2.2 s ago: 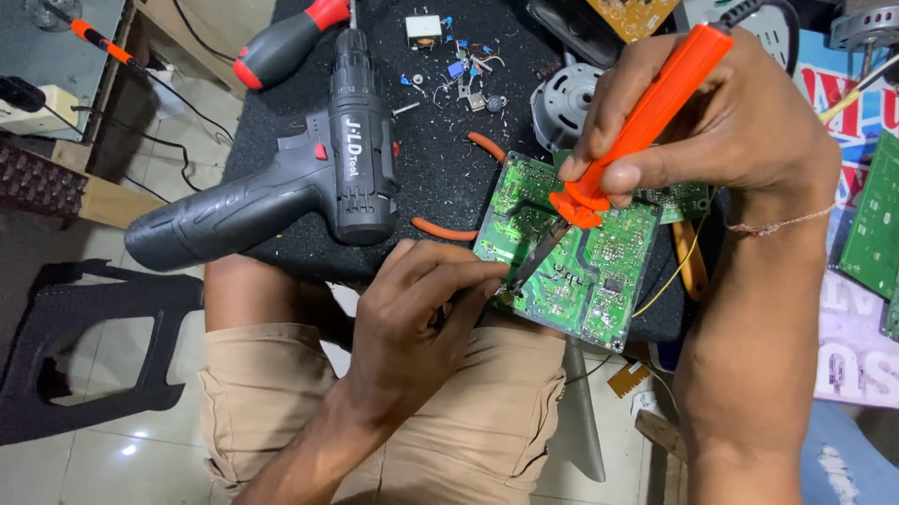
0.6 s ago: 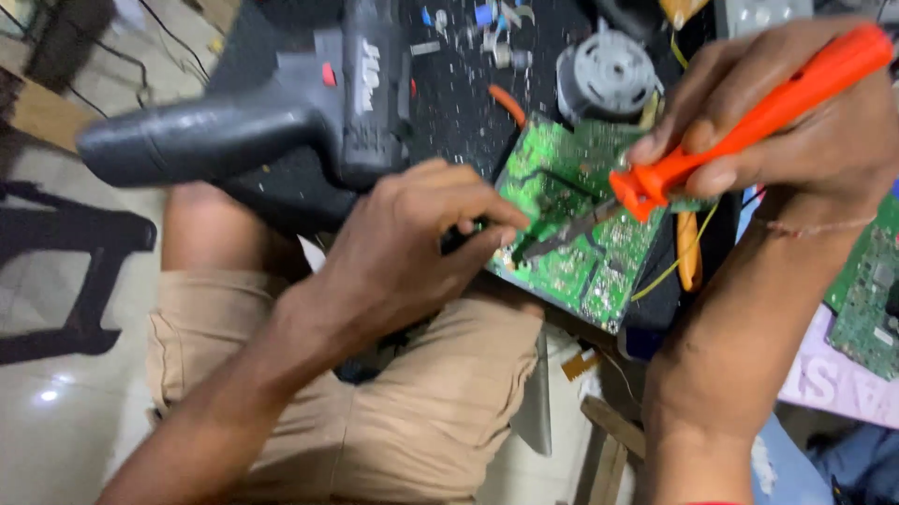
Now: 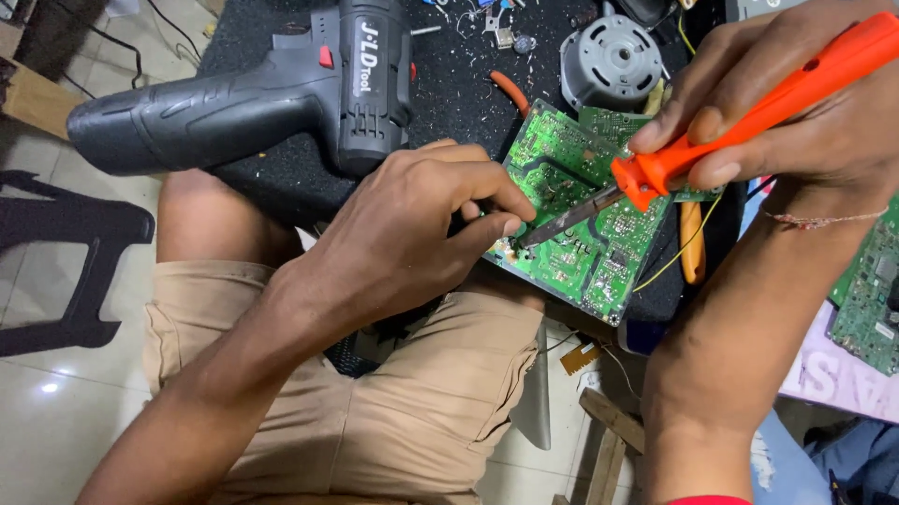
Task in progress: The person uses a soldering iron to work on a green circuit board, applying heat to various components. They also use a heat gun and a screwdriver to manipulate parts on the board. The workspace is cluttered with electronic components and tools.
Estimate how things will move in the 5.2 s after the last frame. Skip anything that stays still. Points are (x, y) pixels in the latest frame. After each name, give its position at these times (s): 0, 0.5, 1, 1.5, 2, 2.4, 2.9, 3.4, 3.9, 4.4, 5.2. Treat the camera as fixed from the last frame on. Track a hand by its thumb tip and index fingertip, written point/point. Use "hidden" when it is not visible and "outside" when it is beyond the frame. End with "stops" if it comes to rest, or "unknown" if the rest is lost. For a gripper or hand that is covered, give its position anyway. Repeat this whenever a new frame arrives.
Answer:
orange soldering iron: (707, 143) (707, 149) (705, 160) (706, 158) (713, 169) (727, 181) (725, 267) (695, 297) (688, 296) stops
right hand: (694, 181)/(709, 126) (693, 194)/(705, 143) (691, 204)/(700, 161) (791, 211)/(695, 189) (754, 217)/(702, 194) (716, 226)/(733, 177) (714, 294)/(753, 258) (688, 323)/(726, 296) (680, 320)/(718, 296) (684, 331)/(722, 307) (675, 326)/(712, 308)

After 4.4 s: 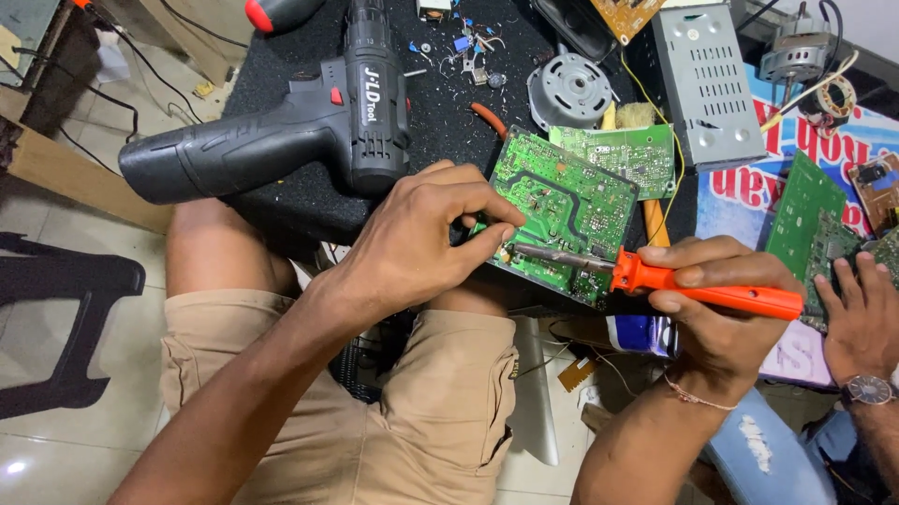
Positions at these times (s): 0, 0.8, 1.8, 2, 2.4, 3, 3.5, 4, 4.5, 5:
right hand: (657, 303)/(685, 278) (650, 300)/(678, 279) (644, 305)/(676, 283) (645, 304)/(675, 281) (644, 294)/(676, 277) (654, 284)/(686, 271) stops

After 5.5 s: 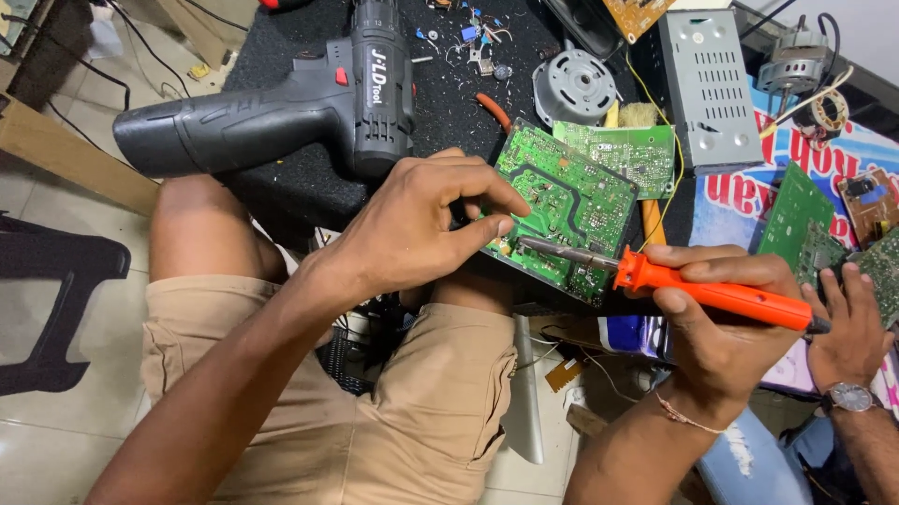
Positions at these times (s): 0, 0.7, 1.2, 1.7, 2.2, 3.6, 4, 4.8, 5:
orange soldering iron: (664, 279) (661, 275) (662, 277) (661, 278) (675, 283) (639, 304) (632, 312) (619, 324) (618, 325)
right hand: (661, 288)/(696, 274) (660, 283)/(693, 270) (665, 285)/(699, 275) (664, 287)/(694, 274) (677, 292)/(709, 281) (627, 307)/(665, 301) (614, 319)/(648, 316) (600, 325)/(638, 329) (599, 326)/(638, 327)

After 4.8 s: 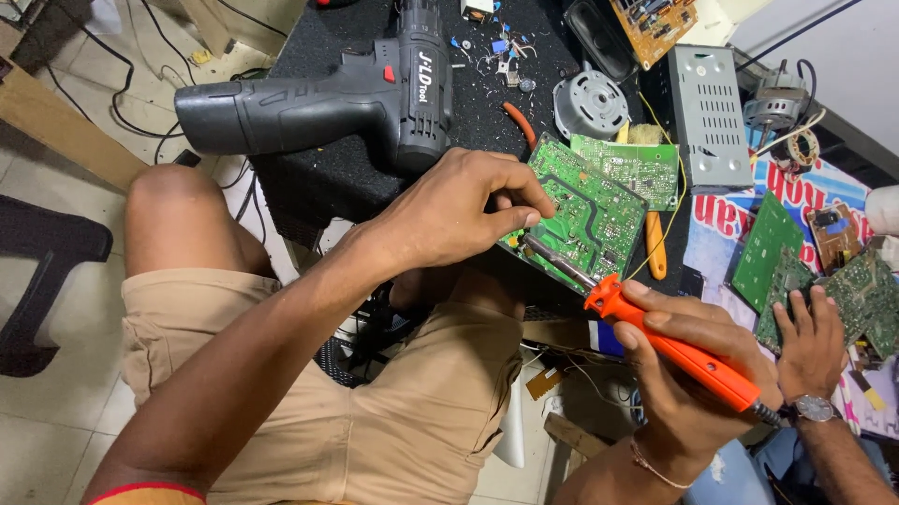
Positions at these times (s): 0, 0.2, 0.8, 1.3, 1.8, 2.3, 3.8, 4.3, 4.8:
orange soldering iron: (636, 317) (637, 317) (638, 315) (639, 316) (640, 318) (652, 320) (658, 332) (680, 331) (687, 332)
right hand: (618, 317)/(654, 322) (619, 318)/(655, 319) (620, 316)/(657, 320) (617, 315)/(652, 315) (633, 320)/(674, 325) (646, 322)/(686, 327) (644, 333)/(683, 338) (656, 328)/(693, 333) (661, 330)/(695, 334)

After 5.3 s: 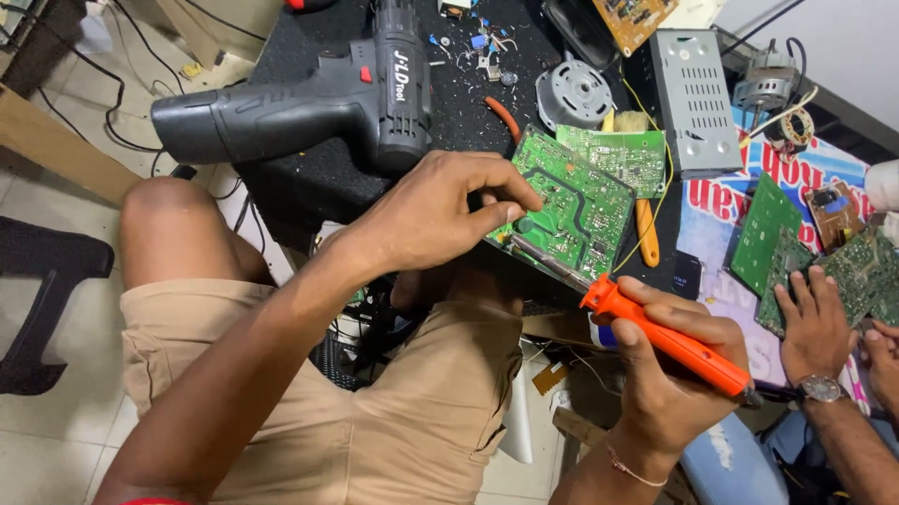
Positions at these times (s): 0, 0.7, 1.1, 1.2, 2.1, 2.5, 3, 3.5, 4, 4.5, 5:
orange soldering iron: (628, 311) (627, 315) (623, 318) (621, 319) (614, 321) (613, 322) (639, 331) (606, 328) (601, 327) (600, 323) (598, 341)
right hand: (623, 318)/(660, 319) (617, 318)/(658, 320) (610, 317)/(650, 324) (608, 317)/(644, 325) (600, 320)/(634, 326) (594, 320)/(626, 328) (628, 336)/(667, 339) (589, 329)/(625, 335) (588, 329)/(620, 328) (585, 319)/(623, 335) (582, 344)/(621, 351)

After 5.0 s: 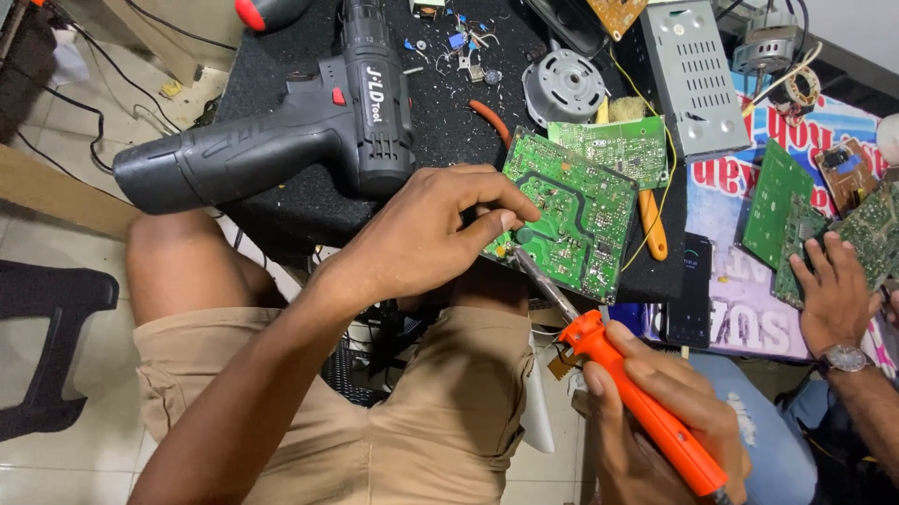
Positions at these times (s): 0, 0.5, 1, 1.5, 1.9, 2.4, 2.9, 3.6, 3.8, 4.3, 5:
orange soldering iron: (610, 361) (593, 351) (597, 346) (603, 349) (632, 372) (659, 356) (644, 333) (640, 353) (645, 354) (653, 342) (715, 287)
left hand: (509, 214)/(533, 219) (506, 215)/(532, 217) (505, 215)/(532, 220) (508, 217)/(531, 219) (512, 221)/(533, 221) (518, 228)/(533, 225) (524, 233)/(536, 236) (530, 234)/(543, 232) (522, 227)/(542, 226) (533, 239)/(528, 241) (534, 243)/(520, 240)
right hand: (594, 364)/(635, 371) (572, 356)/(609, 365) (582, 357)/(611, 349) (589, 367)/(619, 350) (618, 382)/(659, 386) (647, 356)/(694, 372) (640, 339)/(685, 351) (637, 360)/(674, 364) (644, 359)/(680, 363) (654, 351)/(685, 355) (730, 301)/(739, 298)

